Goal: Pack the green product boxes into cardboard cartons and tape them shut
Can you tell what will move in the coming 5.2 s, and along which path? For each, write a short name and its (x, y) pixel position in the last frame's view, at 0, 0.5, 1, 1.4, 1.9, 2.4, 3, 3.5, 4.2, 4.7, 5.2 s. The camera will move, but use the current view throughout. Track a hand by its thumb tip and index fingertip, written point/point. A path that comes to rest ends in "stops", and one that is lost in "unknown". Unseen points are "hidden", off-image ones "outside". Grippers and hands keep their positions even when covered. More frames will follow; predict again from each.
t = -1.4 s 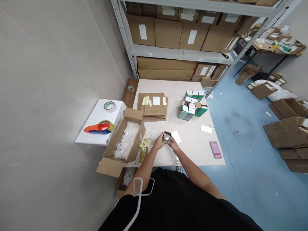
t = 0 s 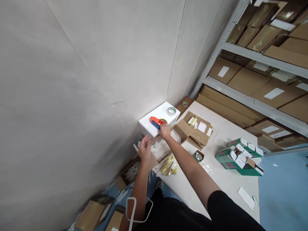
orange and blue tape dispenser: (158, 123) (185, 132) (226, 183) (227, 208) (231, 215) (235, 223) stops
white paper label: (205, 173) (205, 173) (205, 173) (203, 171) (223, 178) (220, 179) stops
small cardboard carton with white label: (200, 129) (200, 129) (200, 129) (200, 129) (200, 129) (200, 129) (198, 127) (196, 130) (203, 126) (219, 128) (234, 155)
left hand: (149, 140)/(148, 136) (165, 137)/(164, 133) (211, 160)/(209, 155) (209, 187)/(206, 178) (229, 190)/(230, 181) (215, 162)/(217, 154) (192, 125)/(192, 123) unknown
right hand: (158, 130)/(158, 125) (186, 141)/(184, 138) (224, 190)/(221, 188) (225, 216)/(222, 207) (229, 226)/(227, 213) (222, 183)/(222, 176) (206, 142)/(206, 138) (196, 141)/(196, 136) (210, 134)/(209, 134) (236, 141)/(236, 140) (283, 199)/(282, 191)

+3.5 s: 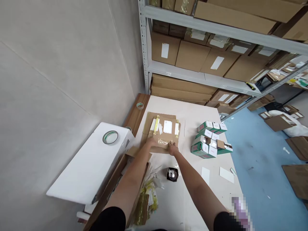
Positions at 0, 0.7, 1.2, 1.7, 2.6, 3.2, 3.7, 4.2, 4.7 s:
small cardboard carton with white label: (166, 131) (171, 125) (184, 127) (209, 159) (205, 182) (190, 188) (196, 191) (193, 192) (189, 190)
right hand: (169, 150)/(168, 142) (179, 136)/(179, 135) (205, 146)/(205, 139) (277, 221)/(267, 197) outside/(257, 222) outside/(207, 213) outside/(221, 220) (220, 222)/(219, 199) (213, 224)/(211, 203)

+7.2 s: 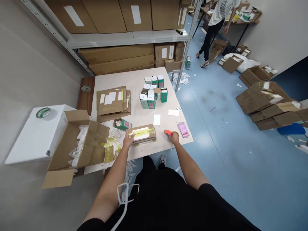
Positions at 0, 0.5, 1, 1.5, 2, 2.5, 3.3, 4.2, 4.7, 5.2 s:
orange and blue tape dispenser: (170, 133) (177, 130) (159, 127) (153, 130) (153, 131) (164, 132) (152, 134) (147, 134) (143, 133) (143, 133)
small cardboard carton with white label: hidden (141, 135) (148, 132) (146, 130) (144, 135) (150, 134) (144, 136) (144, 137) (146, 138) (147, 138)
right hand: (169, 137)/(170, 135) (176, 135)/(176, 133) (157, 131)/(159, 128) (151, 136)/(154, 131) (151, 137)/(154, 133) (161, 138)/(163, 133) (151, 139)/(152, 136) (147, 133)/(151, 132) (141, 131)/(148, 131) (141, 131)/(149, 131)

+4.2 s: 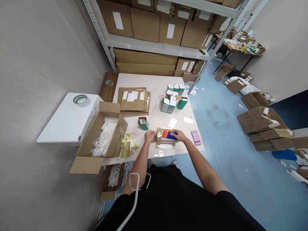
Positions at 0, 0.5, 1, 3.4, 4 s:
orange and blue tape dispenser: (170, 135) (165, 133) (164, 133) (182, 136) (185, 138)
left hand: (156, 132)/(156, 133) (153, 134)/(153, 134) (159, 134)/(158, 134) (160, 140)/(160, 129) (161, 140)/(160, 129)
right hand: (170, 133)/(172, 134) (164, 131)/(168, 132) (163, 131)/(168, 132) (182, 136)/(185, 136) (180, 134)/(178, 137)

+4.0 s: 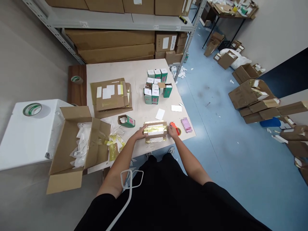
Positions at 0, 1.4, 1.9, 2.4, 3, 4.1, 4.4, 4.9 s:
small cardboard carton with white label: (155, 131) hidden (155, 125) (155, 124) (156, 128) (132, 152) (112, 169) (108, 170)

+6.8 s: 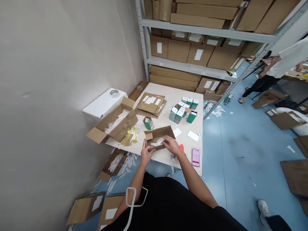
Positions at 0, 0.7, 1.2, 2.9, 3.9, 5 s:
green product box: (149, 123) (149, 123) (148, 123) (160, 129) (163, 135) (158, 139)
small cardboard carton with white label: (160, 138) (162, 127) (145, 122) (145, 122) (160, 128) (160, 133)
handful of white packing filler: (158, 142) (165, 134) (164, 134) hidden hidden hidden
left hand: (155, 148)/(153, 148) (159, 141)/(160, 137) (147, 129)/(150, 125) unknown
right hand: (164, 143)/(161, 137) (168, 134)/(170, 127) (153, 124)/(155, 122) (167, 129)/(171, 128) (169, 135)/(172, 131) (166, 140)/(165, 132)

